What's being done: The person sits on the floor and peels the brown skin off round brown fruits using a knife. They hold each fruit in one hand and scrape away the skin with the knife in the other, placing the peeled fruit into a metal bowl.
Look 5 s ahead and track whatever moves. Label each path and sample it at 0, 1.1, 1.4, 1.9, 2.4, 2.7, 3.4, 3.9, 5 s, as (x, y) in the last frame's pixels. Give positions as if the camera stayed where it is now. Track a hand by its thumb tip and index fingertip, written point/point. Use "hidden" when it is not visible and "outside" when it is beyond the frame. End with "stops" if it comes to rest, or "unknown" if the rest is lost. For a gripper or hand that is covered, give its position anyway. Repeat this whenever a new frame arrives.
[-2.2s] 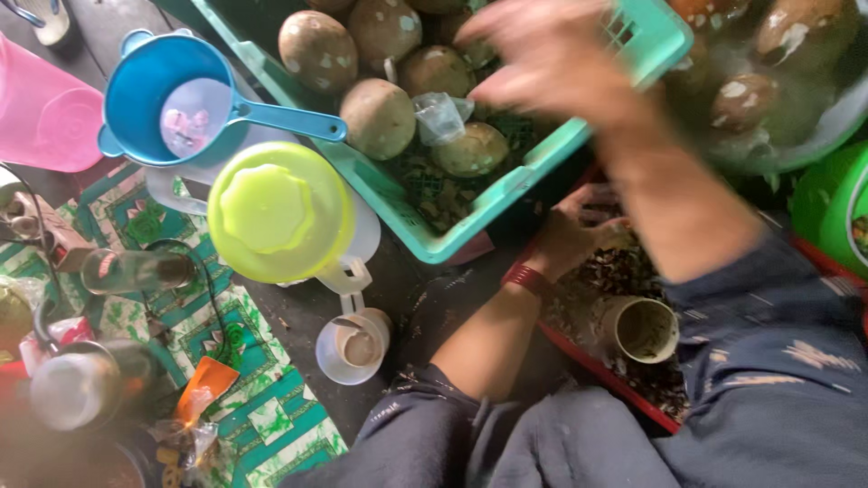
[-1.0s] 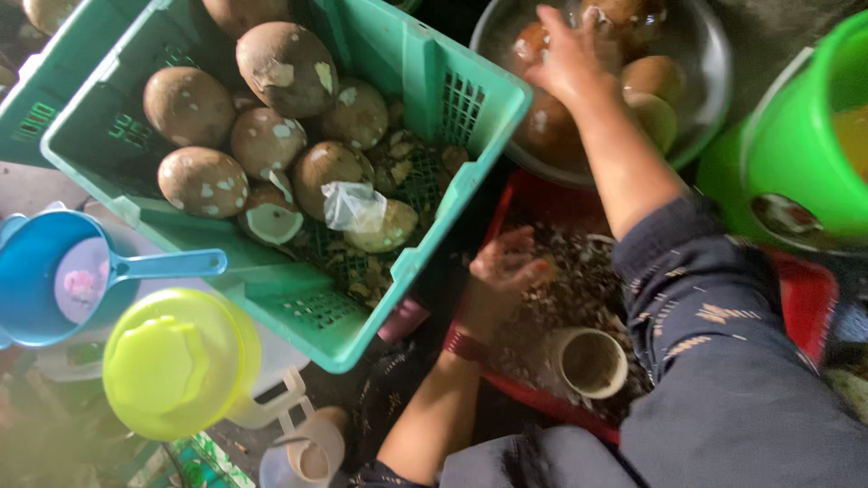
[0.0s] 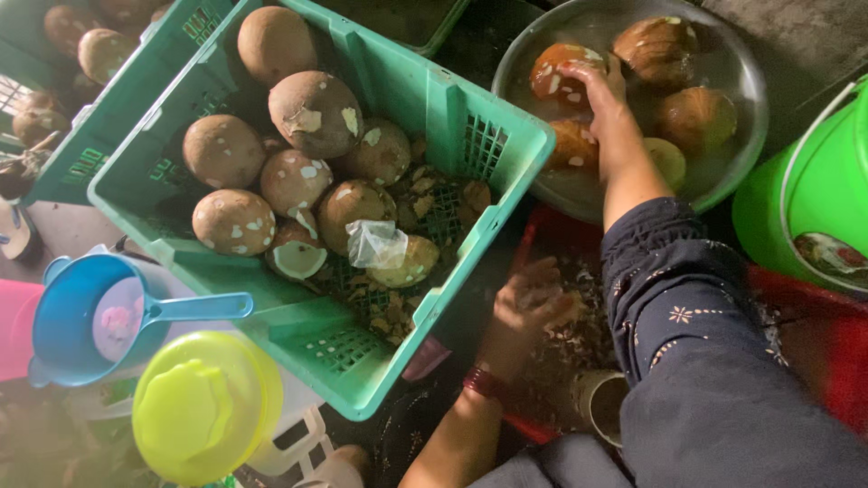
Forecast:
brown coconut with white patches: (566, 76) (681, 440) (671, 429) (677, 434) (673, 425) (669, 413) (664, 410) (662, 405) (668, 420)
large knife: hidden hidden (774, 355) (793, 343) (717, 470) outside (704, 476) (685, 473) hidden
small dark-handled peeling knife: hidden hidden outside outside hidden hidden hidden hidden (719, 363)
left hand: (566, 302)/(548, 267) (699, 479)/(669, 378) (691, 455)/(654, 370) (679, 486)/(663, 390) (684, 481)/(658, 367) (679, 475)/(652, 364) (678, 458)/(650, 366) (675, 436)/(649, 369) (688, 465)/(653, 361)
right hand: (549, 60)/(567, 52) (756, 361)/(718, 338) (759, 386)/(765, 350) (765, 385)/(797, 351) (695, 452)/(720, 402) (684, 486)/(728, 432) (674, 464)/(721, 418) (669, 470)/(722, 416) (724, 380)/(721, 351)

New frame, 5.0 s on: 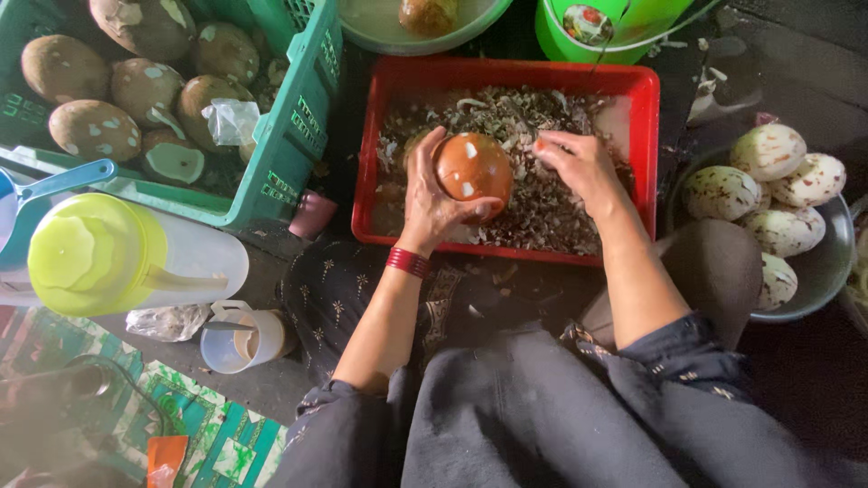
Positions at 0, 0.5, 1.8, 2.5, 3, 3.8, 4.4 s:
large knife: hidden (588, 169) (602, 159) (547, 102) (492, 102) stops
small dark-handled peeling knife: (532, 150) (438, 169) (575, 172) (597, 68) (492, 129) (513, 156) (499, 148)
left hand: (499, 204)/(447, 129) (497, 191)/(463, 127) (498, 222)/(472, 135) (502, 218)/(473, 133) (499, 222)/(461, 131) (493, 217)/(475, 142) (487, 194)/(462, 126)
right hand: (534, 158)/(534, 144) (493, 169)/(487, 159) (568, 193)/(578, 168) (604, 120)/(588, 103) (506, 152)/(493, 143) (505, 135)/(494, 156) (501, 172)/(496, 166)

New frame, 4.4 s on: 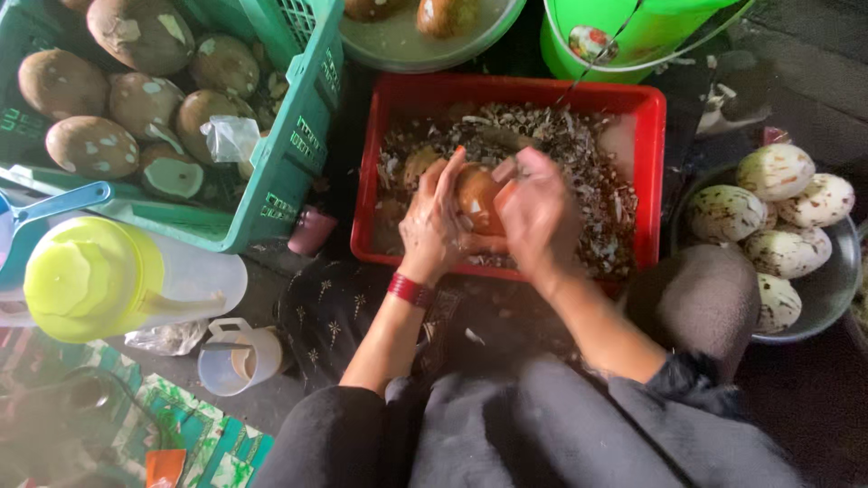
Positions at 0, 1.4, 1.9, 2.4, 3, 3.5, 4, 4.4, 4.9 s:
small dark-handled peeling knife: (506, 174) (495, 167) (500, 174) (505, 181) (485, 140) (514, 138) (448, 197) (461, 182) (477, 163)
left hand: (493, 221)/(469, 154) (495, 233)/(468, 164) (502, 235)/(474, 161) (492, 233)/(461, 151) (495, 246)/(474, 164) (494, 239)/(478, 157) (503, 219)/(482, 153) stops
right hand: (507, 198)/(502, 191) (487, 180)/(487, 168) (488, 184)/(500, 152) (503, 191)/(495, 186) (491, 163)/(483, 164) (509, 167)/(502, 163) (490, 191)/(494, 178) (489, 189)/(490, 175) (491, 179)/(489, 175)

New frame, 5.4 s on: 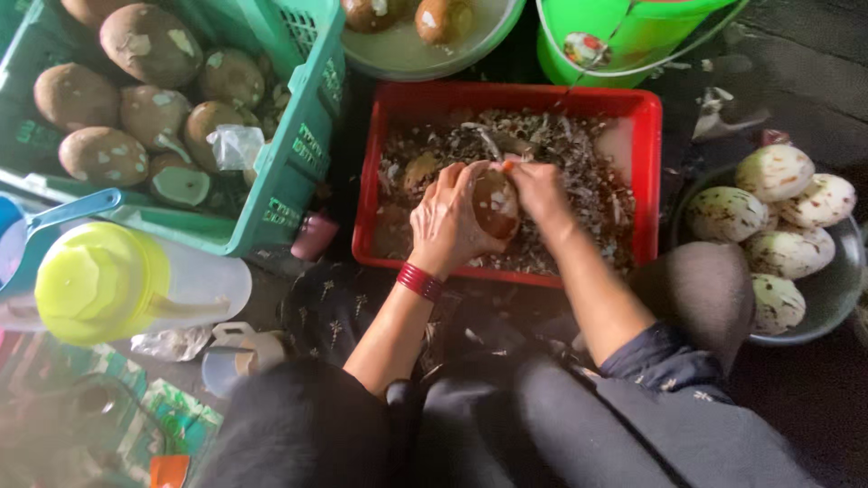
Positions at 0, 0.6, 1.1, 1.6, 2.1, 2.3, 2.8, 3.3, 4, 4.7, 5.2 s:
brown coconut with white patches: (492, 206) (477, 197) (477, 197) (489, 205) (481, 194) (470, 196) (483, 202) (469, 205) (485, 202) (481, 202) (475, 198)
small dark-handled peeling knife: (494, 150) (502, 176) (499, 162) (497, 150) (493, 141) (473, 182) (487, 156) (494, 152) (504, 148) (488, 146) (493, 183)
left hand: (500, 238)/(478, 165) (494, 223)/(462, 148) (496, 231)/(470, 161) (493, 248)/(477, 163) (495, 243)/(466, 161) (494, 224)/(474, 151) (490, 243)/(478, 159) (493, 219)/(470, 154) (492, 246)/(480, 161) (494, 242)/(480, 165) (494, 232)/(476, 161)
right hand: (497, 162)/(491, 164) (503, 191)/(502, 199) (486, 194)/(489, 180) (509, 165)/(501, 168) (496, 160)/(490, 159) (476, 193)/(480, 178) (497, 176)/(489, 172) (490, 186)/(487, 196) (513, 161)/(505, 175) (501, 179)/(497, 184) (489, 173)/(487, 173)

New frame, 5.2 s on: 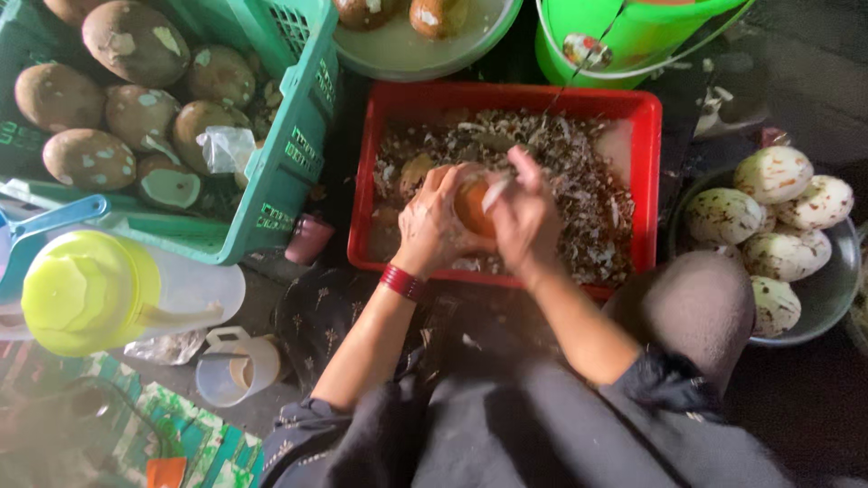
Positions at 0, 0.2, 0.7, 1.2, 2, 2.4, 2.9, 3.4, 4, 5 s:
small dark-handled peeling knife: (495, 190) (497, 152) (502, 148) (470, 183) (521, 158) (504, 143) (507, 146) (497, 159) (459, 201) (503, 146)
left hand: (495, 239)/(477, 167) (501, 244)/(476, 170) (501, 240)/(465, 163) (497, 224)/(473, 158) (488, 254)/(477, 171) (497, 236)/(466, 159) (501, 244)/(477, 162) (493, 228)/(478, 160) (492, 217)/(473, 148) (492, 243)/(486, 162)
right hand: (491, 180)/(489, 179) (496, 165)/(491, 168) (505, 173)/(497, 172) (475, 191)/(476, 177) (516, 167)/(503, 171) (501, 174)/(492, 168) (518, 162)/(504, 159) (492, 170)/(487, 161) (489, 205)/(488, 188) (507, 153)/(496, 160)

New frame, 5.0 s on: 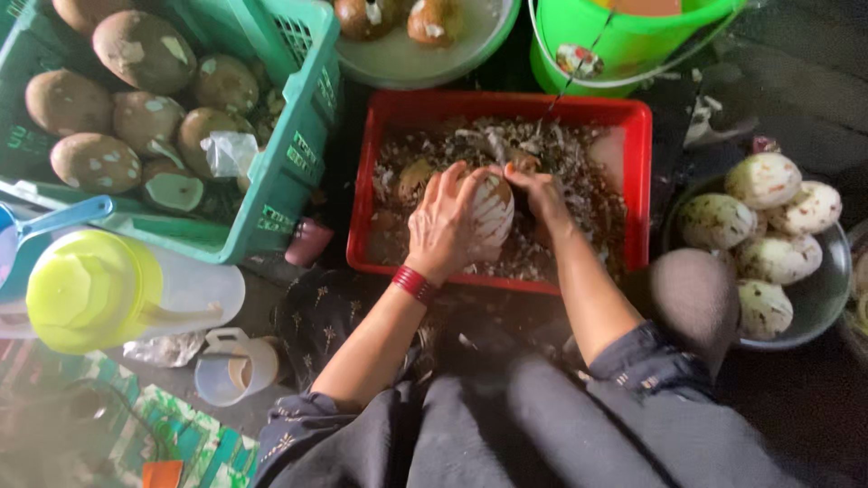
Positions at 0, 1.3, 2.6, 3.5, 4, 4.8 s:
brown coconut with white patches: (486, 210) (474, 202) (473, 203) (476, 195) (477, 204) (475, 197)
small dark-handled peeling knife: (500, 155) (495, 177) (476, 187) (461, 195) (487, 153) (450, 186)
left hand: (490, 247)/(483, 168) (497, 227)/(477, 162) (489, 226)/(468, 157) (494, 228)/(473, 160) (485, 239)/(470, 167) (488, 236)/(470, 166)
right hand: (504, 161)/(493, 167) (499, 174)/(494, 170) (485, 197)/(486, 196) (486, 201)/(486, 199) (498, 178)/(494, 183) (489, 190)/(495, 195)

